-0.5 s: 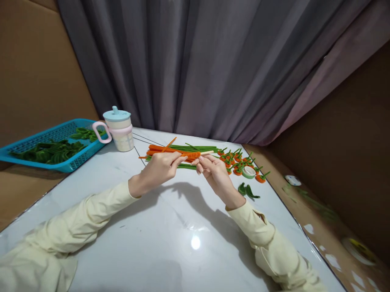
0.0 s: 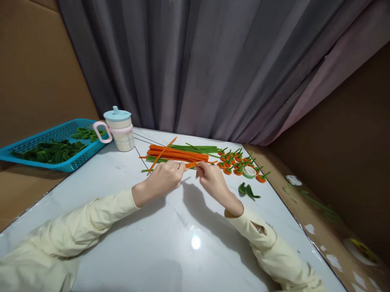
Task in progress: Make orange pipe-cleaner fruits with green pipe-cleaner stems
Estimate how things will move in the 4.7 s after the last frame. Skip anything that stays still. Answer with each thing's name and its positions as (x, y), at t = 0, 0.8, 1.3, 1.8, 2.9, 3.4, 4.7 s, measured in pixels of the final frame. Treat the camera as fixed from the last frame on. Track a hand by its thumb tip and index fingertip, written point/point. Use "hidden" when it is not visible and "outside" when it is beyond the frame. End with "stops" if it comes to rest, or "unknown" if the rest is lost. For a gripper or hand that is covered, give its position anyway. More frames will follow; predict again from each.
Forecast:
coiled orange pipe cleaner: (191, 165) (186, 166) (186, 170) (193, 175) (195, 178) (199, 176) (198, 172)
wooden stick: (197, 165) (192, 166) (188, 166) hidden hidden hidden hidden
left hand: (182, 169)/(179, 172) (181, 164)/(170, 172) (180, 166)/(170, 175) (182, 170)/(180, 175) (189, 174)/(183, 184) (192, 174)/(186, 182) (194, 162)/(198, 168)
right hand: (198, 169)/(194, 174) (200, 174)/(191, 166) (191, 168)/(190, 168) (197, 175)/(197, 180) (201, 181)/(199, 183) (201, 180)/(204, 185) (205, 179)/(198, 173)

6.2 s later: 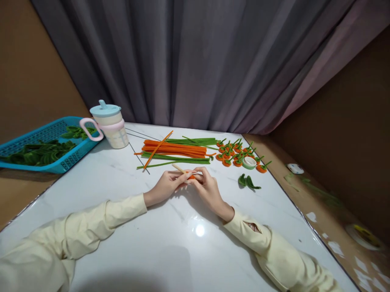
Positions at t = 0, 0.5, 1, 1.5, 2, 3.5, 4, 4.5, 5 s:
left hand: (191, 174)/(190, 186) (191, 174)/(185, 192) (190, 175)/(179, 192) (190, 175)/(179, 191) (190, 175)/(179, 190) (191, 176)/(180, 191) (191, 175)/(179, 190) (193, 177)/(183, 192) (192, 178)/(183, 193)
right hand: (189, 179)/(192, 175) (194, 180)/(194, 186) (186, 184)/(191, 190) (185, 185)/(188, 190) (185, 185)/(190, 192) (185, 185)/(191, 193) (185, 185)/(189, 192) stops

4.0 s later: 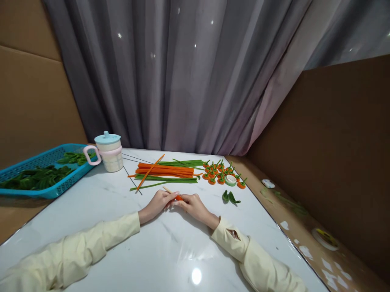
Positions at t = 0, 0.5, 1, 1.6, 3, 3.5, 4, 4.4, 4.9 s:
left hand: (180, 192)/(169, 207) (181, 193)/(173, 208) (181, 194)/(173, 209) (179, 194)/(177, 206) (178, 190)/(176, 199) (179, 191)/(180, 198) (179, 193)/(181, 201) (180, 194)/(181, 202) (177, 191)/(180, 197)

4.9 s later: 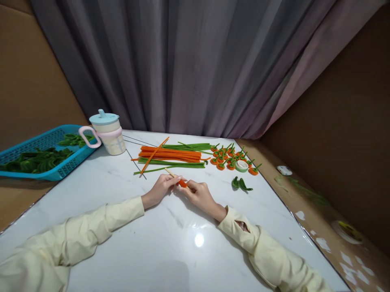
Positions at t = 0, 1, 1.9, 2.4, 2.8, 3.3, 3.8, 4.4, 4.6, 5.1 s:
left hand: (183, 177)/(187, 183) (184, 178)/(178, 191) (183, 175)/(179, 189) (181, 173)/(184, 182) (180, 171)/(184, 178) (181, 171)/(185, 178) (186, 174)/(187, 184) (187, 175)/(182, 191) (188, 174)/(184, 188) (187, 175)/(191, 176)
right hand: (180, 187)/(189, 195) (180, 189)/(183, 187) (180, 188)/(186, 188) (182, 186)/(189, 191) (184, 187)/(187, 192) (181, 183)/(184, 189) (182, 185)/(178, 178) (182, 185)/(180, 181) (183, 183)/(185, 183) (183, 182)/(185, 183)

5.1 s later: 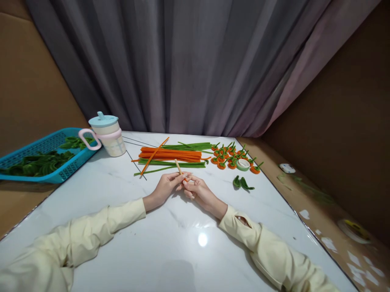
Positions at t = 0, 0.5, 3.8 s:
wooden stick: (183, 178) (185, 179) (185, 169)
left hand: (187, 175)/(191, 176) (187, 177)/(184, 191) (186, 163)/(193, 177)

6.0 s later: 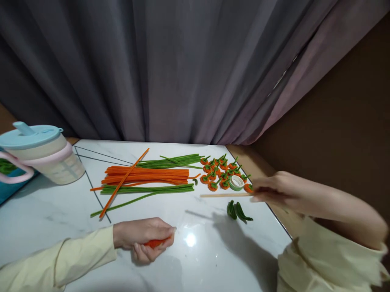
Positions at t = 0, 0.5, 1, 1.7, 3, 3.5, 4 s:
coiled orange pipe cleaner: (156, 243) (159, 246) (156, 247) (155, 250) (153, 212) (154, 216) (156, 218)
wooden stick: (227, 195) (219, 193) (209, 209) stops
green pipe cleaner: (138, 199) (138, 199) (138, 199) (130, 192) (231, 189) (224, 190) (217, 191)
left hand: (176, 226)/(162, 244) (178, 234)/(170, 257) (177, 240)/(169, 259) (172, 247)/(185, 261) (168, 195)/(158, 223) (171, 198)/(159, 225) (174, 200)/(157, 227)
right hand: (250, 194)/(257, 204) (230, 192)/(236, 194) (213, 190)/(212, 195) (142, 190)/(136, 196) (226, 189)/(207, 197) unknown

